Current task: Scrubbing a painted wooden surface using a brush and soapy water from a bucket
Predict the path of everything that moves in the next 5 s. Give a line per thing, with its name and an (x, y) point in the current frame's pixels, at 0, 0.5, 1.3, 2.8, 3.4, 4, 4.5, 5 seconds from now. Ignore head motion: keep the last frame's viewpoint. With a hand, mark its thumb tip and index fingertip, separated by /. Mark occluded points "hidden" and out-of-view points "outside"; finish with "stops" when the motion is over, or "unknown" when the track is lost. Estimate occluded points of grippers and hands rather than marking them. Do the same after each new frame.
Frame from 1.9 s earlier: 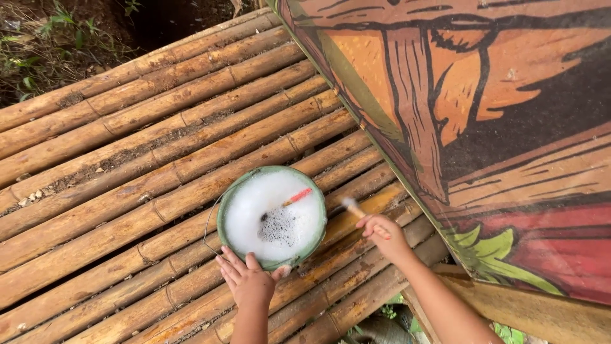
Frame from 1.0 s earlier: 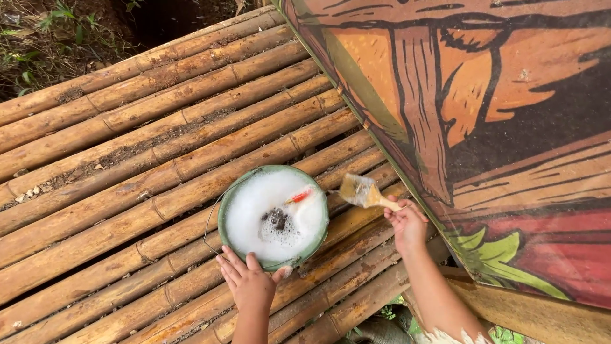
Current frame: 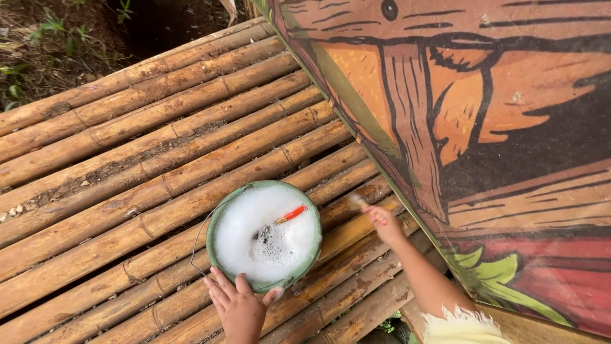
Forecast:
wooden-handled paintbrush: (362, 204) (348, 215) (354, 211) (375, 193) (309, 233) (365, 212) (371, 200) (382, 194)
right hand: (373, 219)/(366, 221) (356, 226)/(361, 227) (359, 230)/(353, 231) (381, 206)/(381, 210) (328, 238)/(317, 232) (390, 232)/(397, 227) (370, 214)/(361, 213) (384, 206)/(385, 210)

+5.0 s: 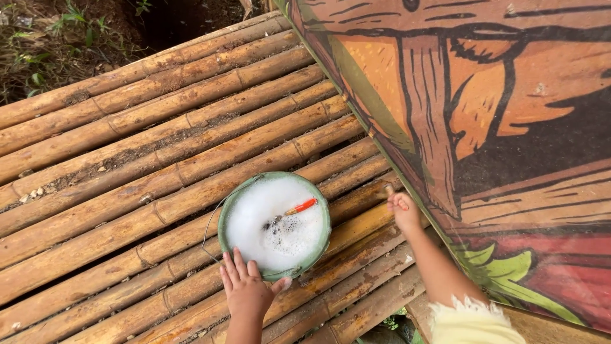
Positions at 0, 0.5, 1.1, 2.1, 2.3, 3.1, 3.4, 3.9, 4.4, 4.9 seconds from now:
wooden-handled paintbrush: (390, 192) (384, 204) (386, 196) (370, 199) (352, 211) (388, 199) (347, 232) (349, 219) (306, 240) (340, 224)
right hand: (393, 204)/(393, 208) (394, 224)/(391, 205) (393, 212)/(392, 207) (379, 211)/(374, 205) (369, 223)/(361, 215) (391, 214)/(392, 205) (354, 238)/(348, 232) (361, 230)/(358, 224) (330, 246)/(325, 249) (367, 237)/(357, 236)

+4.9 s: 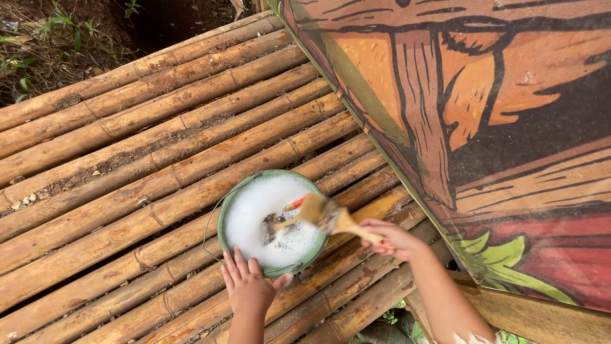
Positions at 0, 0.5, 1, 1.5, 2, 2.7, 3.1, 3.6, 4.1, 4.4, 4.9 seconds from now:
wooden-handled paintbrush: (338, 220) (376, 201) (341, 232) (331, 245) (348, 222) (326, 253) (388, 198) (383, 202) (350, 220) (357, 217) (392, 198)
right hand: (365, 232)/(355, 232) (378, 204)/(383, 221) (356, 242)/(346, 235) (342, 256)/(338, 253) (361, 236)/(349, 232) (328, 261)/(335, 261) (399, 209)/(399, 220) (393, 220)/(391, 210) (352, 219)/(359, 243) (363, 222)/(362, 240) (399, 214)/(396, 208)

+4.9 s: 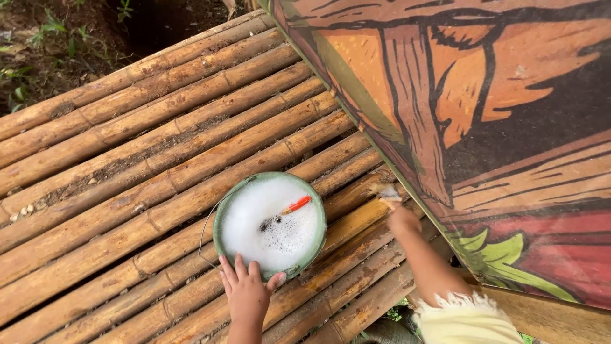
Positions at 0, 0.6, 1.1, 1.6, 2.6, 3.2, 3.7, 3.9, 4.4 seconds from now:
wooden-handled paintbrush: (389, 196) (385, 194) (361, 209) (328, 251) (374, 203) (376, 201) (385, 194) (361, 209) (387, 195)
right hand: (396, 211)/(394, 205) (393, 214)/(391, 213) (374, 220)/(369, 222) (338, 256)/(323, 252) (385, 211)/(379, 227) (385, 210)/(379, 226) (396, 216)/(393, 221) (372, 217)/(367, 231) (395, 218)/(393, 211)

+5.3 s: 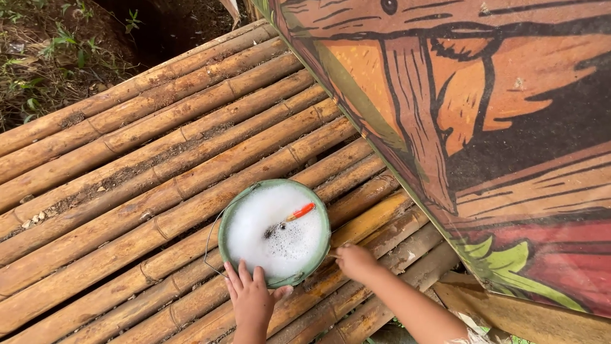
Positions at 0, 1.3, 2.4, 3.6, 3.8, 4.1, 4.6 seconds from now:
wooden-handled paintbrush: (333, 255) (350, 225) (294, 236) (378, 202) (336, 251) (377, 207) (380, 203)
right hand: (339, 262)/(340, 267) (361, 237)/(343, 230) (320, 243)/(319, 246) (383, 216)/(378, 203) (344, 259)/(340, 252) (387, 225)/(387, 225) (392, 220)/(389, 210)

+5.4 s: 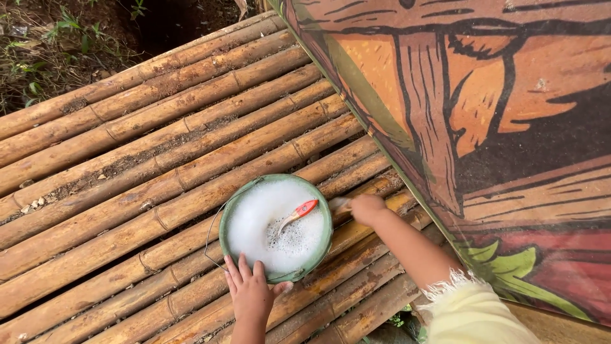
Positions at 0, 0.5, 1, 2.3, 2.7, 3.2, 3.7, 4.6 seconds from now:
wooden-handled paintbrush: (343, 205) (337, 233) (338, 246) (306, 233) (305, 239) (371, 204) (373, 202) (348, 234)
left hand: (293, 281)/(261, 274) (291, 281)/(261, 274) (292, 279)/(261, 274) (292, 275)/(262, 266) stops
right hand: (360, 211)/(351, 213) (345, 237)/(346, 243) (353, 253)/(351, 262) (331, 245)/(332, 241) (322, 232)/(321, 223) (416, 208)/(410, 206) (380, 215)/(379, 205) (356, 243)/(354, 234)

